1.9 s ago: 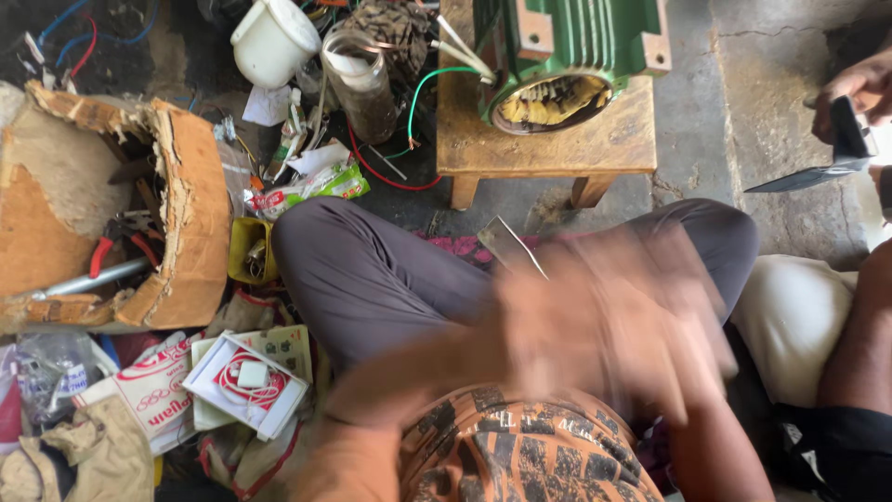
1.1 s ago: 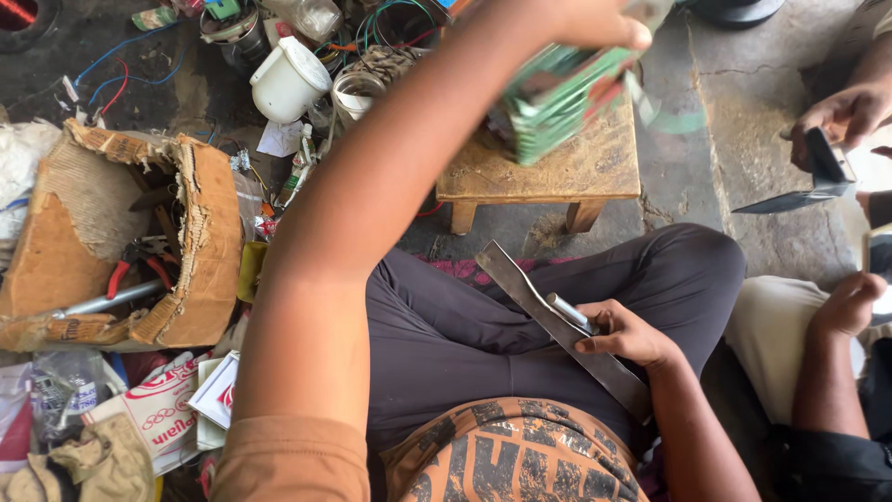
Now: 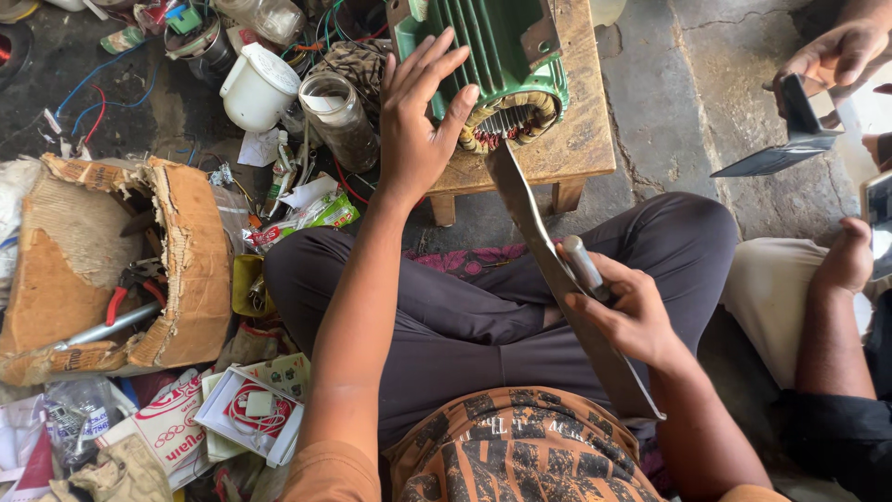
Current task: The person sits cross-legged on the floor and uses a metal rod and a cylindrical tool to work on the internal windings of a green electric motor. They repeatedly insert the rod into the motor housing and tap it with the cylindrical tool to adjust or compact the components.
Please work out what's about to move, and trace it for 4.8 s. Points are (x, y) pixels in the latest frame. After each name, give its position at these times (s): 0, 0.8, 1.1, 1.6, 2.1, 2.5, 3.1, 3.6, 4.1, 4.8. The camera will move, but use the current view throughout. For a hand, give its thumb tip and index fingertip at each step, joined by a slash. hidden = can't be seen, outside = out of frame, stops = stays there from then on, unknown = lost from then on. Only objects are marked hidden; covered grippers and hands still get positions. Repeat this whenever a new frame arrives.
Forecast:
long flat metal bar: (569, 286) (553, 242) (555, 244) (552, 250) stops
shiny steel cylindrical tool: (587, 272) (564, 203) (571, 198) (567, 199) (565, 196) (565, 196) (566, 194) (566, 194) (569, 194) (608, 167)
left hand: (475, 90)/(464, 50) (543, 258)/(590, 268) (554, 259)/(584, 269) (546, 263)/(575, 280) (547, 261)/(580, 284) (548, 263)/(580, 285) (548, 266)/(584, 288) (550, 266)/(584, 289) (552, 267)/(586, 292) (550, 267)/(578, 288)
right hand: (570, 300)/(564, 256) (547, 237)/(544, 193) (564, 215)/(566, 188) (565, 209)/(557, 175) (565, 205)/(555, 172) (567, 203)/(554, 172) (566, 202)/(556, 173) (567, 203)/(557, 173) (569, 202)/(559, 173) (606, 166)/(608, 144)

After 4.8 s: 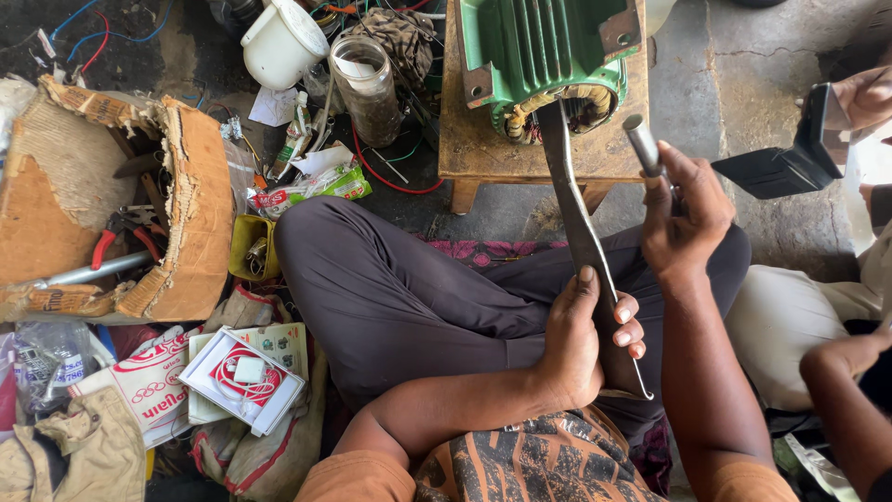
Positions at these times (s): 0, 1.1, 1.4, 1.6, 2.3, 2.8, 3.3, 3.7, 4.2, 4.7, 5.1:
long flat metal bar: (587, 251) (587, 252) (588, 251) (588, 251) (588, 253) (587, 253) (587, 253) (587, 253) (587, 253) (584, 256) (572, 261)
shiny steel cylindrical tool: (658, 170) (644, 173) (646, 173) (646, 173) (638, 176) (640, 174) (639, 172) (642, 171) (643, 171) (623, 176) (602, 175)
right hand: (655, 169)/(663, 146) (643, 176)/(650, 153) (646, 174)/(652, 151) (645, 176)/(651, 152) (637, 177)/(644, 155) (639, 175)/(646, 152) (638, 173)/(645, 151) (641, 173)/(648, 149) (641, 173)/(648, 148) (626, 179)/(627, 155) (608, 190)/(606, 155)

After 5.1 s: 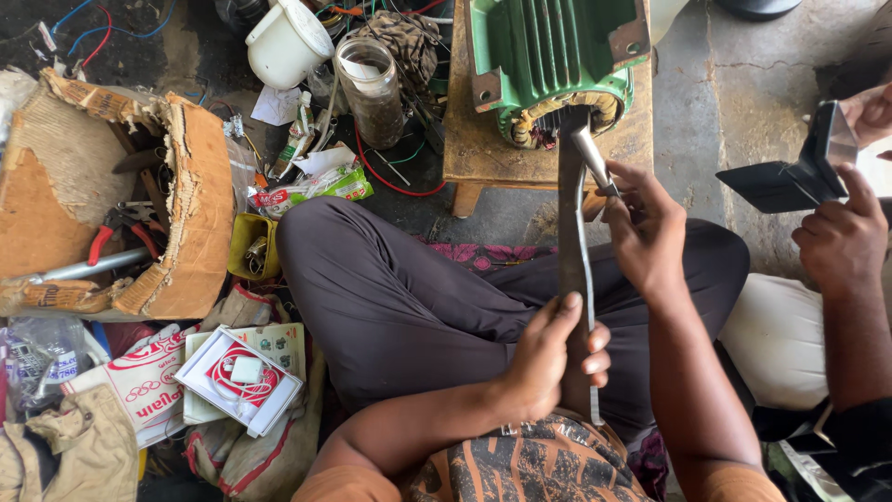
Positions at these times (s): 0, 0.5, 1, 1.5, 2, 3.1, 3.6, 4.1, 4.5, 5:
long flat metal bar: (574, 265) (484, 288) (489, 301) (490, 288) (494, 289) (490, 291) (494, 281) (534, 263) (571, 259) (585, 262)
shiny steel cylindrical tool: (605, 180) (569, 175) (556, 151) (554, 138) (555, 139) (645, 179) (631, 139) (637, 185) (611, 222) (607, 207)
left hand: (573, 293)/(582, 312) (481, 334)/(479, 340) (479, 345)/(474, 350) (476, 344)/(474, 346) (477, 342)/(473, 347) (492, 349)/(497, 337) (493, 333)/(488, 337) (534, 313)/(534, 322) (573, 274)/(584, 298) (580, 257)/(610, 286)
right hand: (611, 196)/(609, 160) (567, 171)/(573, 139) (552, 149)/(555, 127) (549, 143)/(551, 114) (556, 137)/(557, 111) (625, 170)/(639, 147) (600, 111)/(623, 95) (629, 179)/(639, 153) (571, 219)/(594, 180) (576, 214)/(579, 172)

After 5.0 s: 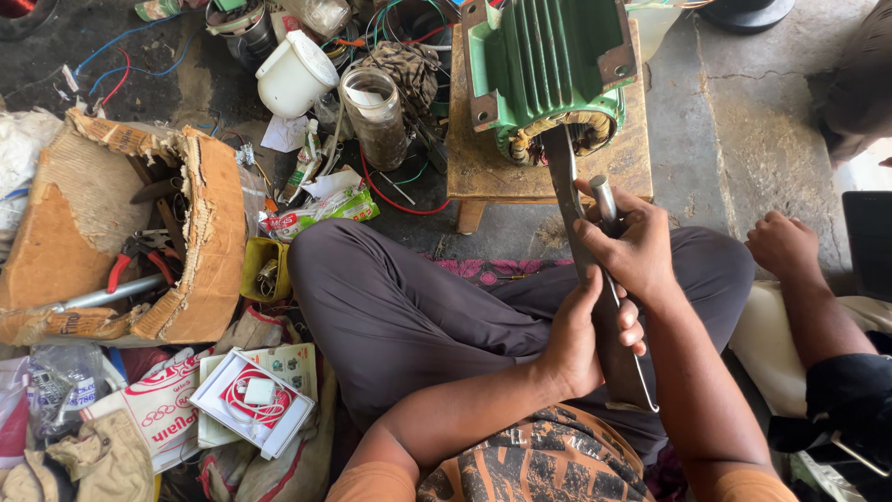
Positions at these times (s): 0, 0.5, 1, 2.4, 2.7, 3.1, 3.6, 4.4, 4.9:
right hand: (581, 225)/(582, 184) (581, 220)/(583, 180) (584, 216)/(595, 190) (622, 215)/(614, 188) stops

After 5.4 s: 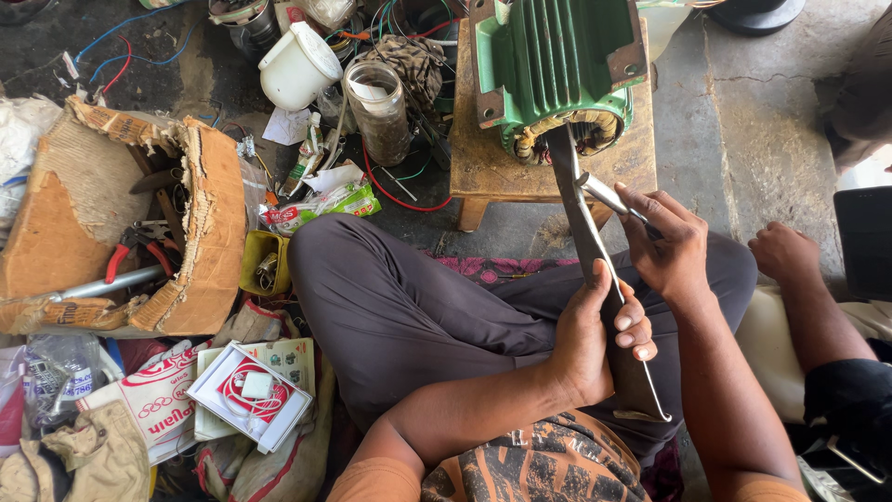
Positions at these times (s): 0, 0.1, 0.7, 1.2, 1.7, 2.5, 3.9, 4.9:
shiny steel cylindrical tool: (624, 208) (628, 207) (663, 169) (671, 166) (672, 166) (676, 167) (629, 182) (654, 171)
right hand: (627, 217)/(622, 186) (630, 210)/(631, 179) (664, 168)/(669, 145) (666, 165)/(675, 142) (668, 165)/(676, 143) (672, 164)/(681, 142) (635, 190)/(630, 158) (653, 173)/(659, 148)

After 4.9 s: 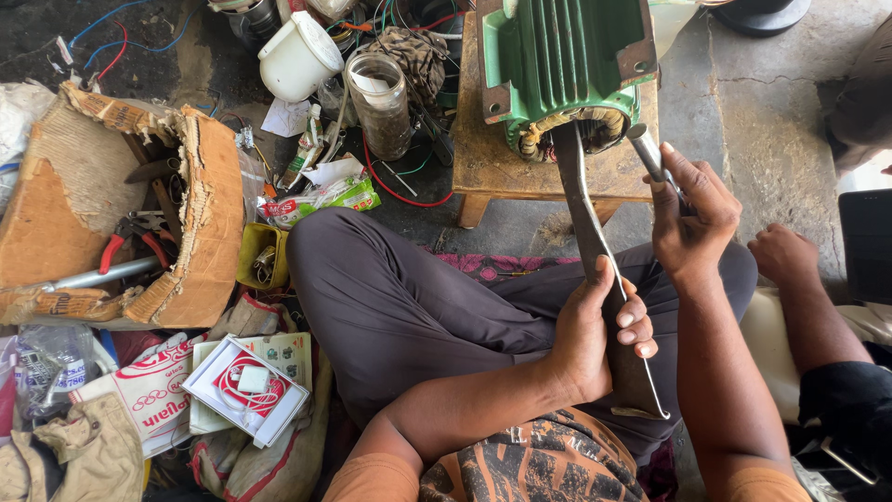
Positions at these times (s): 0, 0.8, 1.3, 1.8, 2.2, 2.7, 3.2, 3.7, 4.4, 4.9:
shiny steel cylindrical tool: (659, 172) (618, 188) (618, 186) (632, 185) (624, 192) (633, 177) (630, 183) (647, 173) (685, 176) (668, 177)
left hand: (593, 258)/(627, 290) (591, 260)/(623, 291) (592, 265)/(623, 296) (592, 260)/(622, 292) (591, 269)/(621, 300) (591, 268)/(622, 301) (587, 277)/(618, 308) (587, 273)/(618, 304) (584, 264)/(613, 293) (582, 258)/(612, 289)
right hand: (658, 173)/(665, 148) (629, 197)/(617, 167) (634, 189)/(618, 174) (639, 194)/(634, 163) (634, 195)/(622, 170) (642, 192)/(630, 161) (642, 193)/(632, 165) (651, 187)/(648, 166) (676, 182)/(679, 155) (676, 183)/(677, 154)

